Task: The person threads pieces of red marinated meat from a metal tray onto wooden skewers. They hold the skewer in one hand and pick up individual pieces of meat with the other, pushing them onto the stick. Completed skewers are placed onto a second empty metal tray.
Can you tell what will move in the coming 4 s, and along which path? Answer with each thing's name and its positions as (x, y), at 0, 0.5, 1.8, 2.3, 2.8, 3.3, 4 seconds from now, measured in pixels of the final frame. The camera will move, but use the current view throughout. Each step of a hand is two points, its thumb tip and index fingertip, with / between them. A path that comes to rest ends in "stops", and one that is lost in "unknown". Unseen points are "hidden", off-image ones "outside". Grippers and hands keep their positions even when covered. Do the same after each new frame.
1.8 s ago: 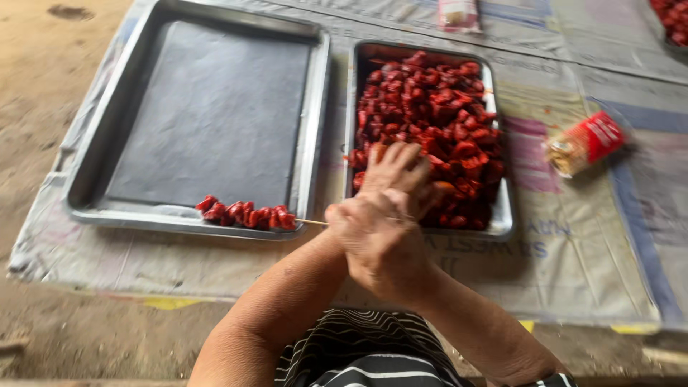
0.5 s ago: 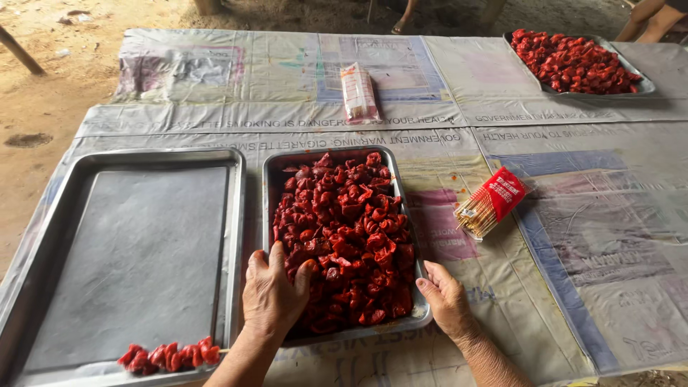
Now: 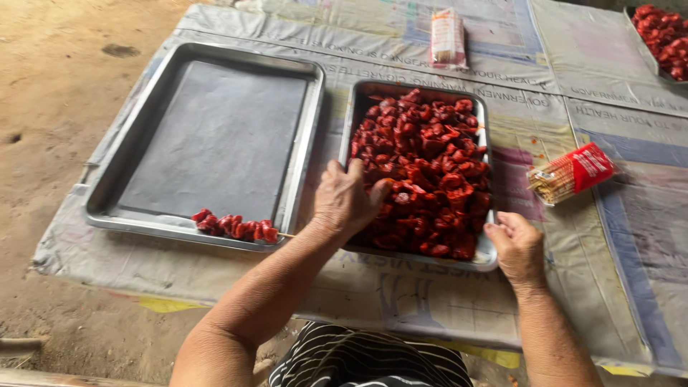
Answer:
metal tray of red marinated meat: (419, 174) (424, 179) (405, 167) (394, 168) (394, 178) (387, 177) (424, 179)
red packet of bamboo skewers: (573, 173) (573, 173) (573, 173) (563, 152) (587, 152) (585, 163) (583, 153)
left hand: (386, 186)/(358, 169) (378, 179)/(360, 167) (305, 166)/(302, 162) (337, 146)/(335, 145) (343, 150)/(335, 152) (333, 153)/(325, 156) (356, 164)/(352, 165)
right hand: (490, 225)/(495, 215) (495, 223)/(500, 220) (561, 192)/(565, 188) (531, 175)/(523, 165) (541, 187)/(549, 166) (547, 201)/(566, 185) (578, 195)/(582, 192)

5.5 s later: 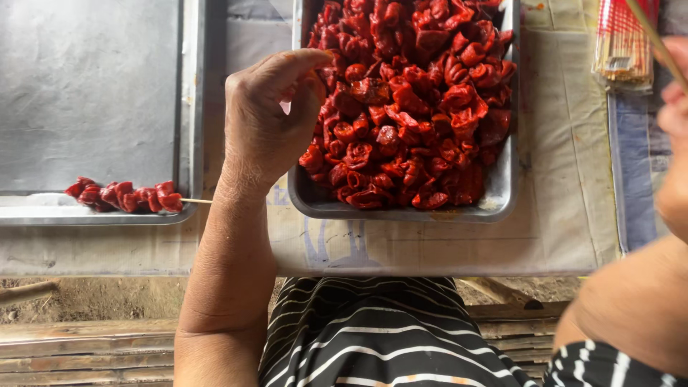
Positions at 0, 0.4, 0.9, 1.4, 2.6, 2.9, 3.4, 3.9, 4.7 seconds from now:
single wooden skewer: (658, 43) (593, 22) outside (447, 22) (388, 93) (388, 99) (390, 100) (384, 103) (390, 101)
flat red meat piece: hidden hidden hidden (375, 93) (315, 56) (310, 51) (319, 57) (321, 55) (336, 61)
left hand: (312, 76)/(333, 59) (433, 226)/(428, 223) (414, 213)/(430, 215) (370, 107)/(376, 87) (296, 50)/(301, 34) (295, 48)/(298, 30) (304, 53)/(302, 35) (313, 56)/(311, 36) (318, 56)/(331, 41)
right hand: (661, 150)/(650, 149) (537, 49)/(529, 53) (533, 62)/(526, 61) (491, 90)/(491, 85) (445, 133)/(433, 118) (441, 135)/(429, 123) (444, 133)/(432, 121) (435, 135)/(423, 124) (432, 129)/(425, 118)

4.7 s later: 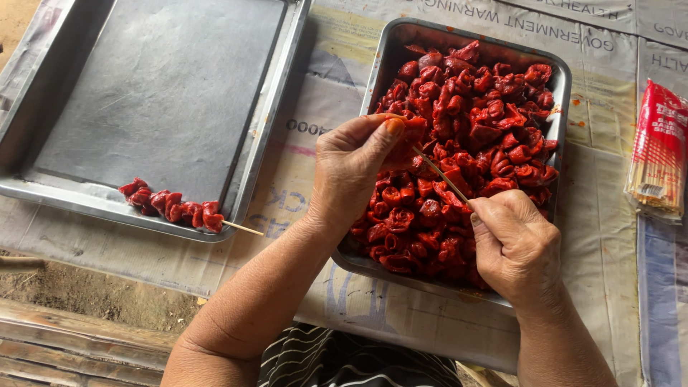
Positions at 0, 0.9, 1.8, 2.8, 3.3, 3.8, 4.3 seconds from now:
single wooden skewer: (442, 176) (436, 177) (425, 161) (584, 115) (574, 126) (573, 127) (560, 127)
flat red meat piece: (406, 134) (396, 126) (441, 177) (594, 147) (582, 151) (582, 150) (572, 150)
left hand: (393, 127)/(405, 117) (380, 121)/(396, 115) (424, 160)/(438, 159) (500, 167)/(510, 176) (517, 220)/(518, 214) (472, 161)/(484, 149) (457, 191)/(485, 179)
right hand: (474, 209)/(471, 199) (476, 225)/(475, 215) (469, 221)/(469, 212) (601, 177)/(598, 172) (591, 177)/(588, 176) (591, 177)/(587, 175) (579, 178)/(576, 175)

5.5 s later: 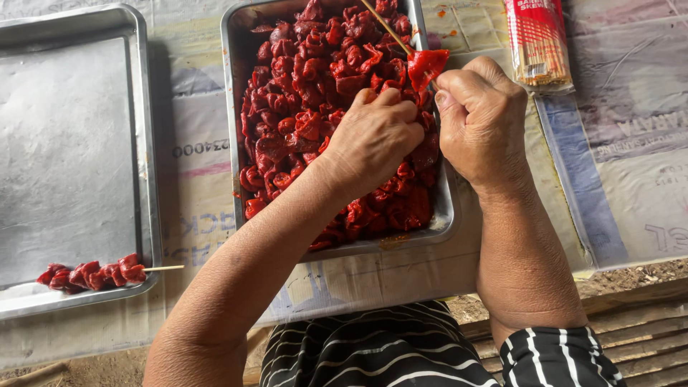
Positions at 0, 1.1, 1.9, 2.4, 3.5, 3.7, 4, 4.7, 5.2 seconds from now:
single wooden skewer: (404, 46) (307, 136) (313, 139) (307, 143) (366, 53) (444, 29) (481, 19) (443, 28) (436, 32)
flat red meat piece: (426, 67) (347, 149) (352, 147) (346, 156) (407, 91) (461, 53) (490, 35) (460, 50) (453, 53)
orange-red meat piece: hidden (226, 107) (244, 112) (255, 113) (378, 64) (439, 21) (470, 10) (434, 17) (426, 20)
left hand: (406, 139)/(404, 142) (217, 103)/(208, 80) (224, 105)/(229, 90) (240, 110)/(247, 94) (222, 107)/(210, 83) (190, 107)/(197, 97) (189, 114)/(195, 96) (389, 140)/(397, 139) (431, 159)/(428, 153)
right hand: (445, 89)/(442, 87) (371, 165)/(358, 156) (372, 159)/(362, 153) (363, 173)/(352, 165) (424, 112)/(424, 112) (485, 91)/(476, 83) (513, 81)/(501, 73) (479, 75)/(472, 73) (470, 78)/(466, 75)

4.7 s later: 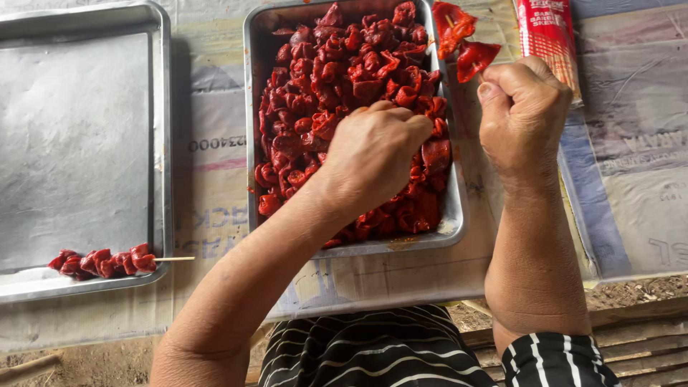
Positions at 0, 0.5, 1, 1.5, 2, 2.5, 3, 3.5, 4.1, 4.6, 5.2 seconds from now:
single wooden skewer: (459, 38) (452, 41) (426, 46) (335, 119) (328, 124) (326, 131) (327, 132) (319, 141) (323, 124) (312, 122) (305, 124)
flat red meat piece: (475, 59) (468, 62) (452, 73) (380, 139) (376, 144) (373, 149) (375, 149) (362, 166) (364, 150) (352, 148) (351, 149)
orange-red meat piece: (451, 27) (443, 29) (424, 45) (350, 131) (343, 136) (338, 142) (342, 140) (329, 149) (342, 131) (334, 132) (330, 131)
dark red meat piece: hidden hidden (390, 114) (263, 102) (253, 96) (261, 98) (257, 100) (274, 108) (291, 107) (285, 99) (276, 105)
left hand: (400, 143)/(409, 143) (439, 165)/(437, 159) (396, 120)/(397, 100) (260, 110)/(268, 88) (243, 100)/(249, 80) (255, 99)/(251, 77) (248, 101)/(254, 79) (251, 105)/(264, 82) (294, 123)/(296, 89) (331, 140)/(342, 121) (314, 138)/(338, 124)
right hand: (492, 84)/(485, 83) (483, 87)/(479, 84) (471, 97)/(467, 97) (399, 153)/(393, 148) (398, 159)/(389, 154) (397, 162)/(384, 157) (393, 162)/(388, 160) (375, 183)/(371, 176) (382, 168)/(381, 163) (373, 176)/(363, 167) (370, 173)/(365, 166)

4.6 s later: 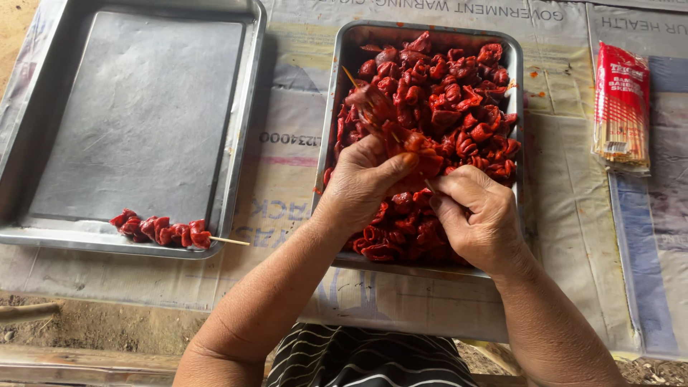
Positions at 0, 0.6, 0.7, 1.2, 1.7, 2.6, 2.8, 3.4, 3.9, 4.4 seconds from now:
single wooden skewer: (391, 131) (386, 132) (386, 131) (375, 138) (376, 142) (584, 88) (568, 83) (548, 86) (540, 91) (530, 97)
flat red meat piece: (424, 163) (424, 164) (424, 163) (411, 168) (413, 172) (585, 97) (572, 98) (555, 100) (549, 99) (536, 102)
orange-red meat piece: (411, 145) (409, 143) (409, 143) (394, 145) (396, 150) (570, 82) (555, 78) (536, 77) (524, 85) (510, 91)
dark red meat piece: (372, 105) (365, 109) (365, 109) (361, 118) (359, 120) hidden hidden hidden hidden hidden
left hand: (409, 151)/(420, 136) (394, 147)/(416, 138) (397, 147)/(417, 138) (349, 119)/(365, 108) (347, 113)/(363, 116) (390, 157)/(401, 143) (401, 168)/(418, 155) (423, 199)/(432, 176) (388, 147)/(402, 143) (421, 233)/(431, 230)
right hand: (438, 194)/(432, 184) (436, 190)/(436, 183) (437, 190)/(433, 182) (430, 198)/(428, 188) (428, 197)/(426, 189) (586, 136)/(583, 144) (579, 138)/(574, 139) (565, 140)/(562, 138) (563, 144)/(558, 138) (552, 142)/(547, 139)

